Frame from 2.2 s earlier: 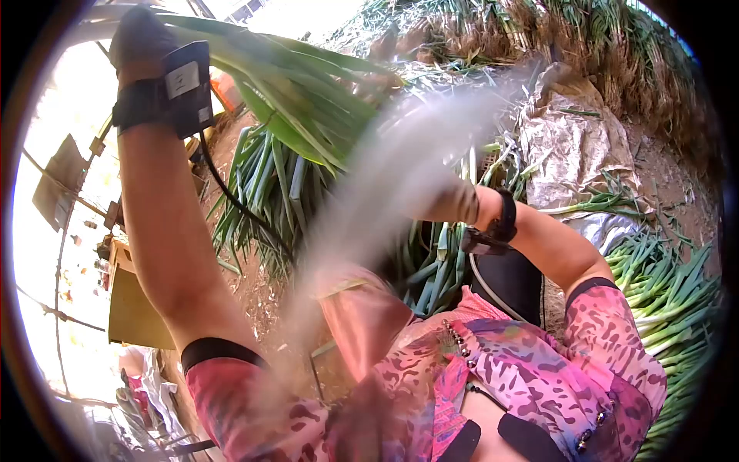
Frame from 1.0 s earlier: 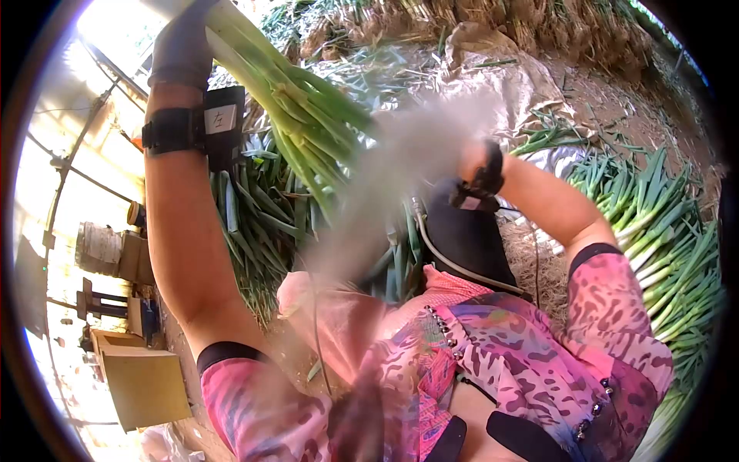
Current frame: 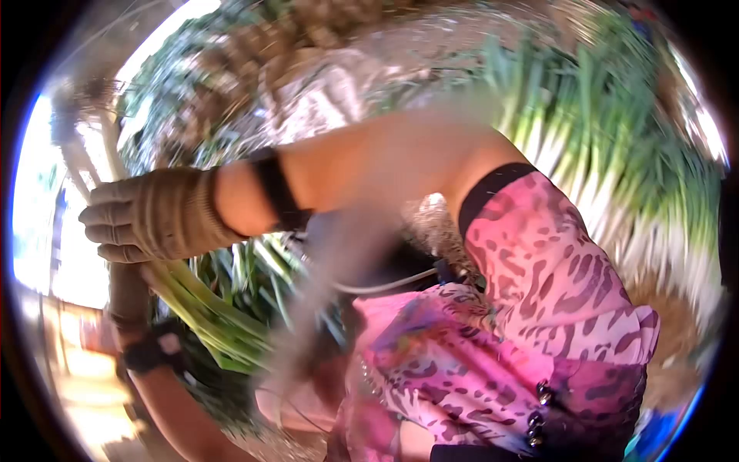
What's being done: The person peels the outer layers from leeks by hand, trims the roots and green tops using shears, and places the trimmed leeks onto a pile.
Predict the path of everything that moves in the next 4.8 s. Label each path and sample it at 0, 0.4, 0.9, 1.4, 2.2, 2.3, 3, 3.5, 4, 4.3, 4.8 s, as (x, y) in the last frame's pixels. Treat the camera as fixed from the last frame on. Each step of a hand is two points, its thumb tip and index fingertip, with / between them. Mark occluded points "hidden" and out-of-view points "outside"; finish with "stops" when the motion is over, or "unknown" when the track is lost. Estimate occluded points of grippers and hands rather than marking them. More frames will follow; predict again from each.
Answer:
first bunch of leeks: (164, 280) (366, 152) (548, 127) (570, 172) hidden hidden hidden hidden hidden hidden hidden
second bunch of leeks: hidden hidden hidden hidden hidden hidden (243, 254) (203, 277) (212, 285) (210, 281) (210, 262)
metal air gun with hose: hidden hidden hidden hidden (289, 237) (289, 237) (292, 255) hidden hidden hidden (281, 254)
left hand: (146, 248)/(150, 234) (345, 134)/(330, 92) (244, 209)/(248, 194) (268, 208)/(273, 204) (271, 269)/(271, 271) (276, 264)/(274, 267) (279, 265)/(281, 261) (212, 270)/(216, 267) (224, 280)/(229, 278) (229, 281)/(231, 279) (228, 272)/(229, 265)
right hand: (148, 246)/(122, 239) (436, 63)/(432, 54) (544, 144)/(554, 147) (568, 182)/(570, 182) (416, 141)/(418, 134) (324, 184)/(326, 177) (252, 237)/(266, 231) (211, 239)/(218, 244) (208, 244)/(213, 245) (222, 241)/(226, 236) (186, 245)/(197, 253)

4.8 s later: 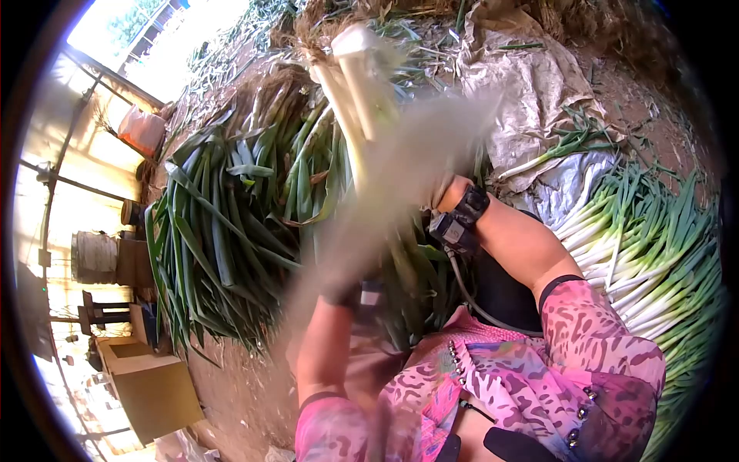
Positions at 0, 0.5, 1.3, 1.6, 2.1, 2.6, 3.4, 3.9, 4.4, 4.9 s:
second bunch of leeks: (369, 185) (356, 189) (370, 217) (386, 220) (256, 226) (208, 186) (145, 210) (157, 270) (198, 264) (283, 214)
handful of peeled leek leaves: hidden (369, 105) (465, 25) (456, 179) (554, 178) (357, 20) hidden hidden hidden hidden
left hand: (392, 221)/(392, 206) (390, 205)/(393, 196) (398, 239)/(400, 234) (409, 229)/(405, 221) (216, 197)/(225, 193) (159, 155)/(163, 129) (71, 195)/(66, 158) (60, 250)/(71, 207) (149, 237)/(152, 223) (319, 220)/(321, 209)
right hand: (369, 153)/(361, 162) (385, 159)/(395, 103) (419, 9)/(418, 4) (389, 82)/(401, 85) (584, 181)/(592, 176) (419, 95)/(403, 74) (382, 270)/(383, 250) (398, 278)/(386, 254) (483, 274)/(485, 270) outside

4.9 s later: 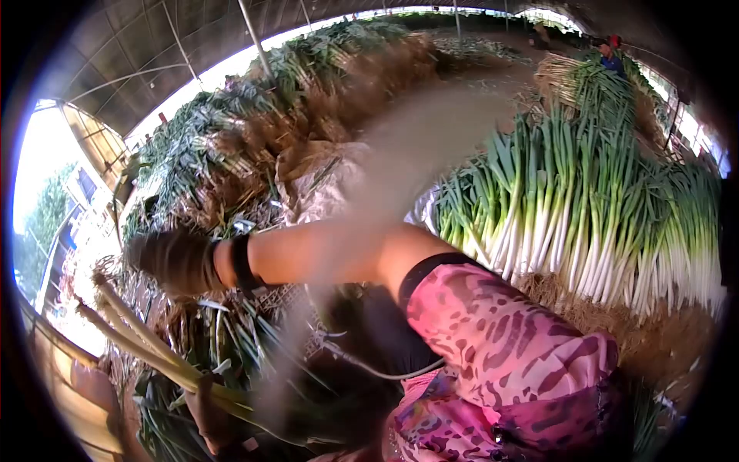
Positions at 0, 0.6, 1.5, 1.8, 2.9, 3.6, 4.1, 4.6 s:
second bunch of leeks: (191, 381) (388, 226) (609, 228) (602, 223) hidden hidden hidden hidden
metal air gun with hose: (316, 335) hidden hidden hidden (324, 358) (305, 335) (300, 337) (309, 329)
large bundle of unpeeled leeks: (190, 428) (190, 428) (190, 428) (190, 428) (190, 428) (190, 428) (190, 428) (169, 397)
left hand: (207, 378)/(208, 374) (344, 298)/(332, 269) (371, 340)/(373, 334) (384, 385)/(381, 379) (317, 363)/(318, 363) (212, 349)/(203, 359) (207, 343)/(208, 359) (141, 351)/(138, 355)
right hand: (164, 273)/(158, 258) (399, 206)/(397, 203) (603, 226)/(611, 227) (599, 228)/(613, 231) (285, 356)/(284, 345) (266, 340)/(273, 341) (259, 340)/(265, 340) (274, 338)/(270, 317)

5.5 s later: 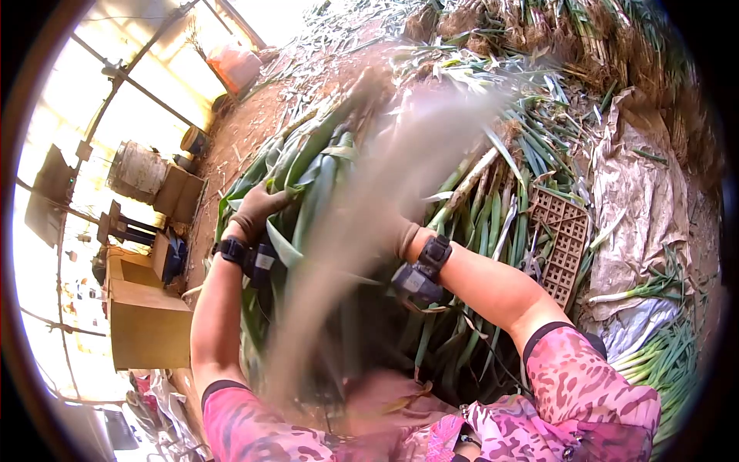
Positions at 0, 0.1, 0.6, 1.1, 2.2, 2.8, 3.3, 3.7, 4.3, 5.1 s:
metal air gun with hose: (533, 259) (533, 259) (533, 259) (515, 305) (544, 347) (443, 199) (458, 149) (517, 218) (571, 307) (509, 319)
large bundle of unpeeled leeks: (318, 202) (322, 203) (381, 268) (413, 327) (466, 351) stops
left hand: (293, 194)/(292, 181) (300, 209)/(290, 187) (440, 311)/(405, 281) (509, 382)/(486, 363) (480, 371)/(453, 355) (590, 338)/(565, 313) (582, 303)/(559, 273) (619, 373)/(612, 330) (579, 449)/(589, 440) (535, 357)/(527, 346)
right hand: (342, 222)/(353, 192) (352, 230)/(361, 202) (467, 338)/(464, 322) (524, 366)/(542, 345) (576, 439)/(572, 436) outside unknown

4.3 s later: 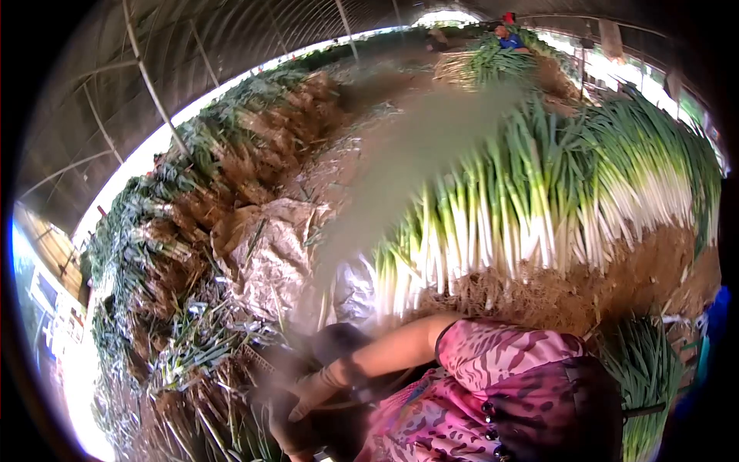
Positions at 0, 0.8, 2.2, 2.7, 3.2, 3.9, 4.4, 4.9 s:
metal air gun with hose: (275, 375) (292, 396) (303, 401) (315, 404) (295, 397) (287, 393) (301, 401) (299, 399)
third bunch of leeks: hidden hidden (275, 400) (277, 402) (270, 396) (271, 395) (268, 391) (253, 394)
left hand: (278, 401)/(281, 390) (292, 410)/(285, 415) (291, 409)/(300, 408) (291, 411)/(295, 408) (285, 409)/(295, 404) (301, 410)/(297, 406) (280, 421)/(271, 423) (271, 410)/(272, 410)
right hand: (297, 420)/(275, 388) (313, 407)/(316, 403) (308, 405)/(315, 398) (324, 411)/(326, 400) (283, 399)/(293, 393) (269, 392)/(283, 389) (299, 405)/(307, 398) (298, 402)/(306, 394)

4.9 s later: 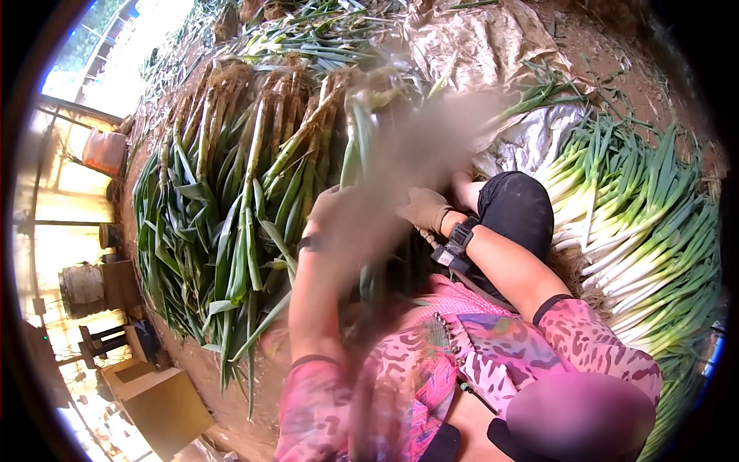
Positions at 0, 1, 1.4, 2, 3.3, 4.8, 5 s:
metal air gun with hose: (402, 206) (401, 229) (400, 198) (407, 245) (397, 219) (411, 234) (410, 231)
third bunch of leeks: (360, 156) (355, 166) (354, 166) (350, 173) (361, 163) hidden hidden
leek with muddy roots: (249, 179) (249, 179) (249, 179) (249, 179) (247, 199) (365, 177) (364, 178)
left hand: (363, 195)/(360, 191) (373, 210)/(372, 206) (376, 215)/(375, 215) (370, 212)/(369, 210) (258, 206)/(235, 206) (367, 187)/(358, 196) (363, 187)/(357, 195)
right hand: (399, 209)/(411, 204) (399, 237)/(409, 228) (376, 177)/(393, 184) (410, 262)/(422, 252) (396, 234)/(409, 222) (407, 249)/(421, 243) (406, 245)/(418, 242)

